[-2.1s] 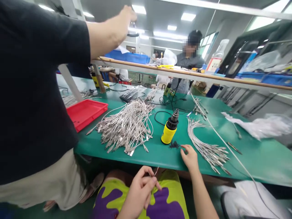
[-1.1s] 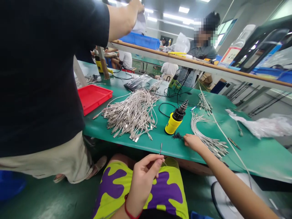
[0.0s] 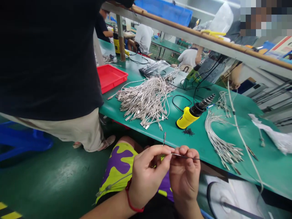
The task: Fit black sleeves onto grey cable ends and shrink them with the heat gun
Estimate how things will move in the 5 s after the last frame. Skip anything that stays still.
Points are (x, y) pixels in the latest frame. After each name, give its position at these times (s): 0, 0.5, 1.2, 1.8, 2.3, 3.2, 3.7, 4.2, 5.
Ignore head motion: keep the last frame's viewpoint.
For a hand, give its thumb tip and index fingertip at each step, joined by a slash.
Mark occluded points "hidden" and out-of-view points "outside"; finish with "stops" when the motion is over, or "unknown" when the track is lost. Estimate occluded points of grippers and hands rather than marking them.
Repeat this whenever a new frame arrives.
grey cable: (128, 175) (127, 176) (129, 179) (130, 181) (130, 181) (129, 182) (129, 181) (129, 182) (130, 185)
black sleeve: (183, 156) (183, 156) (185, 159) (187, 161) (186, 161) (186, 160) (185, 160) (181, 159) (171, 160)
left hand: (168, 156)/(170, 154) (168, 157)/(171, 154) (170, 159)/(174, 157) (171, 162)/(175, 159) (171, 162)/(176, 160) (172, 161)/(176, 160) (172, 161)/(176, 160) (171, 161)/(174, 159) (168, 165)/(171, 153)
right hand: (188, 159)/(188, 159) (187, 158)/(188, 157) (191, 162)/(192, 160) (191, 162)/(193, 162) (191, 161)/(192, 161) (192, 161)/(192, 160) (190, 161)/(190, 161) (184, 162)/(186, 159) (177, 162)/(179, 162)

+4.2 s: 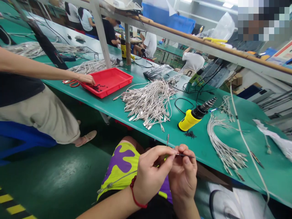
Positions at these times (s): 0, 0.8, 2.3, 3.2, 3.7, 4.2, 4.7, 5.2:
grey cable: (132, 173) (134, 175) (289, 171) (231, 168) (199, 149) (204, 144) (209, 156) (211, 159)
black sleeve: (181, 155) (172, 156) hidden hidden hidden hidden hidden hidden
left hand: (171, 157)/(175, 154) (169, 160)/(172, 149) (281, 129)/(256, 112) (224, 142)/(220, 150) (196, 127)/(201, 128) (200, 124)/(203, 128) (204, 127)/(208, 124) (204, 128)/(196, 124)
right hand: (184, 158)/(186, 156) (177, 158)/(179, 158) (260, 150)/(256, 169) (218, 143)/(210, 167) (190, 136)/(191, 157) (197, 129)/(194, 146) (198, 133)/(203, 148) (201, 135)/(207, 152)

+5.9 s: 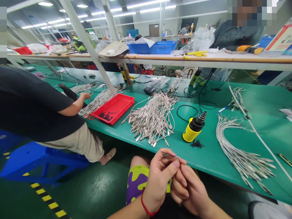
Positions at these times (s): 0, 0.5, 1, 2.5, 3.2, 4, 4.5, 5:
grey cable: (182, 195) (184, 197) (184, 202) (180, 203) (202, 162) (197, 155) stops
left hand: (178, 163)/(172, 156) (179, 164)/(174, 158) (175, 165)/(173, 161) (180, 163)/(188, 161) (179, 165)/(176, 168) (180, 155)/(177, 158) stops
right hand: (181, 165)/(182, 185) (182, 166)/(183, 188) (182, 169)/(182, 192) (193, 159)/(194, 180) (230, 126)/(230, 136) (218, 115)/(215, 125) (217, 115)/(211, 124) (217, 114)/(211, 123)

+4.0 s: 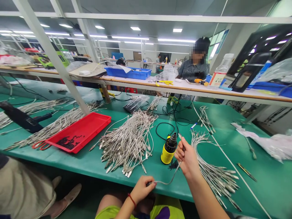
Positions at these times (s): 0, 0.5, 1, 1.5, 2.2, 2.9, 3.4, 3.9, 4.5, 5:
grey cable: (170, 182) (169, 185) (169, 186) (170, 186) (170, 186) (171, 184) (181, 184) (174, 174) stops
left hand: (156, 184)/(153, 189) (155, 184)/(153, 190) (155, 184)/(153, 190) (156, 184)/(153, 190) (156, 184)/(152, 190) (156, 184)/(153, 191) (166, 185)/(168, 187) (160, 172)/(165, 176) stops
right hand: (182, 137)/(181, 147) (181, 137)/(178, 146) (181, 137)/(178, 146) (182, 138)/(179, 146) (185, 139)/(181, 147) (192, 141)/(185, 148) (177, 148)/(175, 146) (174, 150)/(173, 152) (174, 148)/(173, 149) (175, 146)/(174, 148)

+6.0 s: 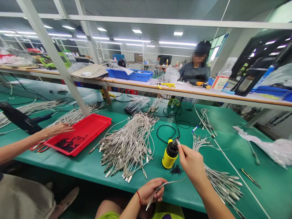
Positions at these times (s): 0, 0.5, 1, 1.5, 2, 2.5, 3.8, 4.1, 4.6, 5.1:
grey cable: (180, 181) (181, 184) (180, 196) (179, 196) (181, 197) outside outside outside outside (141, 215)
left hand: (163, 181)/(167, 184) (162, 181)/(167, 184) (162, 181)/(167, 185) (162, 181)/(168, 185) (163, 182)/(168, 185) (167, 210)/(169, 208) outside outside outside (138, 210)/(136, 211)
right hand: (179, 148)/(177, 150) (188, 153)/(183, 153) (190, 147)/(188, 152) (188, 146)/(186, 150) (182, 150)/(178, 157) (170, 196)/(160, 218) outside outside outside outside

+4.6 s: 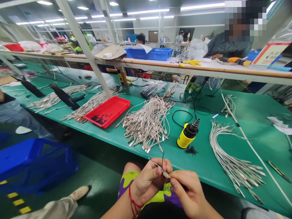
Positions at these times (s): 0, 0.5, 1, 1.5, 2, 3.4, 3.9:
grey cable: (165, 174) (165, 171) (162, 177) (148, 159) (154, 123) hidden hidden
grey cable: hidden hidden hidden hidden hidden (252, 133) (222, 212)
left hand: (161, 171)/(163, 172) (164, 167)/(162, 167) (156, 185)/(169, 156) unknown
right hand: (172, 183)/(166, 183) (171, 179)/(166, 183) (162, 171)/(156, 174) (158, 121)/(155, 124) (160, 106)/(163, 104) (260, 128)/(253, 130) (278, 202)/(264, 199)

